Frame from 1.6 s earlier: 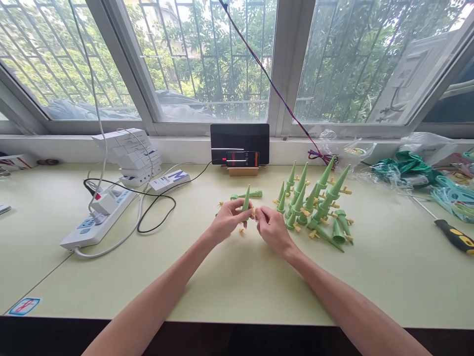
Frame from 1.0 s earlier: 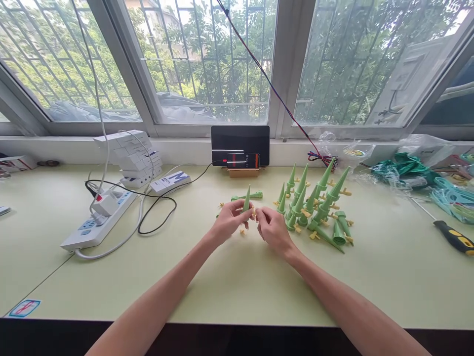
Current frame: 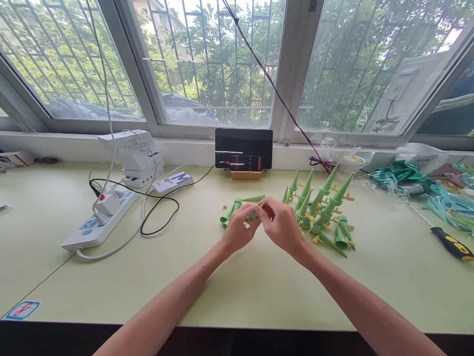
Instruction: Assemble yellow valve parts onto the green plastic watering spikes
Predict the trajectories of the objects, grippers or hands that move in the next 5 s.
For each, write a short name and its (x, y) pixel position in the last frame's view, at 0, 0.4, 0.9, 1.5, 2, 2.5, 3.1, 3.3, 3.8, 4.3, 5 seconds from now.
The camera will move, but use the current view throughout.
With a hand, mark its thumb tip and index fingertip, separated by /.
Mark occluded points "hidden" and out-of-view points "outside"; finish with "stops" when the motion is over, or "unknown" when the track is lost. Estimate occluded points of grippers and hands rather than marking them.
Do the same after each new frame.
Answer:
green plastic watering spike: (255, 212) (280, 175) (288, 181) (289, 189) stops
green plastic watering spike: hidden (279, 231) (279, 231) (279, 231) (279, 231) (279, 231) (274, 231) (273, 231) (269, 231) (315, 241) (314, 239)
left hand: (259, 217)/(265, 215) (253, 206)/(257, 205) (254, 207)/(257, 208) (256, 207)/(258, 210) (256, 208)/(258, 210) (245, 199)/(247, 203) (246, 201)/(247, 207) (246, 202)/(247, 207) (248, 203)/(249, 209) (250, 204)/(250, 211) (238, 194)/(241, 204)
right hand: (259, 207)/(259, 213) (280, 165)/(283, 171) (289, 175)/(287, 176) (287, 186)/(288, 183) (287, 188)/(288, 184) (271, 203)/(271, 206) (272, 230)/(262, 229) (269, 230)/(263, 227) (284, 245)/(269, 238) (321, 234)/(319, 233) (300, 241)/(295, 238)

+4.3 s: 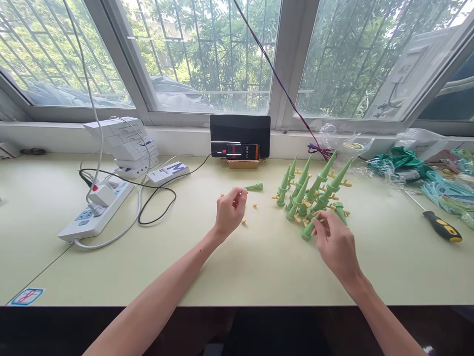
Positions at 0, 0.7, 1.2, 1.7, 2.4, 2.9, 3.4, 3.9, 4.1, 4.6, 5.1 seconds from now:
green plastic watering spike: hidden hidden hidden hidden hidden (223, 185) (223, 185) (220, 192) (224, 195) (225, 196) (220, 190)
small yellow valve: hidden hidden hidden hidden hidden hidden (247, 209) (257, 202) (258, 200) (262, 194) (261, 195)
left hand: (246, 193)/(247, 199) (234, 183)/(238, 193) (235, 191)/(233, 200) (239, 205)/(233, 210) (239, 205)/(232, 212) (224, 178)/(223, 185) (222, 177)/(221, 183) (222, 183)/(221, 189) (228, 187)/(225, 192) (227, 188)/(225, 193) (220, 181)/(218, 186)
right hand: (317, 220)/(315, 220) (296, 227)/(291, 225) (250, 200)/(250, 201) (255, 202)/(252, 201) (248, 208)/(246, 210) (245, 214)/(241, 212) (247, 213)/(245, 215) (258, 200)/(257, 208) (265, 195)/(262, 203) stops

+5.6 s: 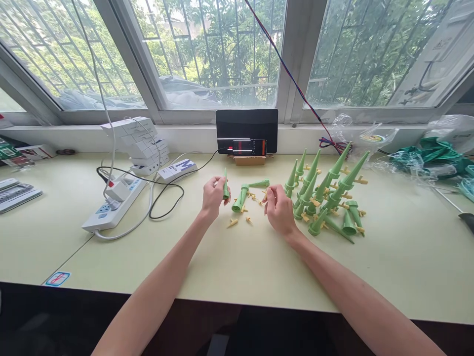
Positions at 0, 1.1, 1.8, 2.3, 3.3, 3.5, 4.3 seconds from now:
green plastic watering spike: (226, 187) (241, 185) (246, 182) (248, 181) (250, 183) stops
small yellow valve: (265, 192) (262, 192) (260, 191) (258, 190) (255, 192) (255, 192) (260, 190)
left hand: (227, 178)/(226, 182) (241, 185)/(248, 183) (246, 183)/(251, 186) (248, 186)/(253, 189) (251, 188)/(254, 193) (251, 188)/(255, 192) (257, 192)/(260, 189)
right hand: (269, 189)/(267, 196) (263, 192)/(264, 197) (263, 193)/(262, 195) (262, 193)/(261, 195) (259, 195)/(257, 196) (259, 195)/(257, 196) (264, 192)/(263, 194)

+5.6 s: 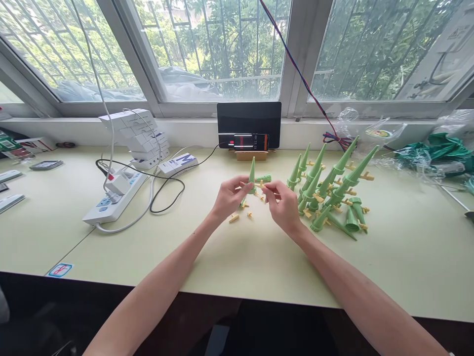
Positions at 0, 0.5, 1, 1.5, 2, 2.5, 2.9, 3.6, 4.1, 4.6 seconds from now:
small yellow valve: (261, 185) (261, 186) (260, 187) (261, 189) (261, 186) (262, 192) (261, 192) (260, 189) (262, 196) (262, 195)
left hand: (256, 187)/(257, 182) (256, 187)/(257, 183) (256, 188)/(258, 184) (257, 188)/(259, 184) (258, 190)/(261, 186) (261, 195)/(260, 189) (260, 195)/(261, 190) (259, 191)/(258, 192) (262, 196)/(259, 193) (261, 194)/(259, 192)
right hand: (265, 188)/(264, 191) (264, 188)/(263, 192) (263, 189)/(264, 195) (265, 188)/(265, 198) (265, 185)/(261, 189) (263, 187)/(263, 200) (263, 186)/(268, 203) (259, 188)/(261, 191) (263, 185)/(266, 200) (263, 186)/(265, 200)

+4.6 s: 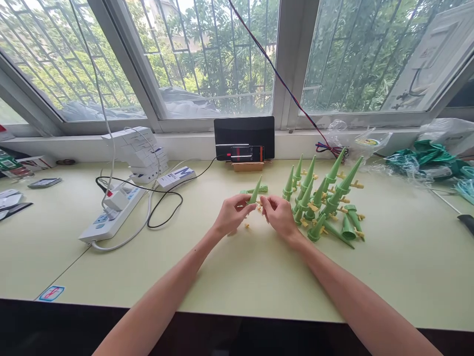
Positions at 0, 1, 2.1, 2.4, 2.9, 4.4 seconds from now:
left hand: (258, 205)/(257, 203) (255, 199)/(255, 204) (253, 197)/(253, 203) (254, 198)/(252, 204) (256, 203)/(253, 205) (254, 199)/(256, 201)
right hand: (260, 197)/(263, 210) (260, 201)/(260, 213) (254, 202)/(257, 204) (255, 203)/(258, 206) (257, 201)/(260, 212) (257, 202)/(256, 200)

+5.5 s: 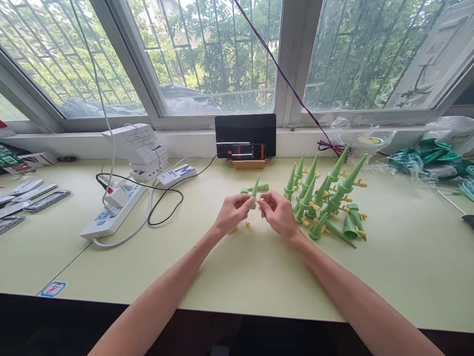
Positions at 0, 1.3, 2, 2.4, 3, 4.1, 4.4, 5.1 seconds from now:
green plastic watering spike: (254, 192) (255, 192) (253, 192) (233, 177) (260, 225) stops
small yellow valve: (258, 201) (259, 200) (257, 200) (240, 185) hidden (266, 230) stops
left hand: (256, 199)/(256, 206) (258, 200)/(256, 209) (259, 200)/(259, 202) (242, 186)/(240, 191) (265, 221)/(256, 223) (236, 202)/(238, 204) (236, 204)/(237, 205) (239, 192)/(240, 192)

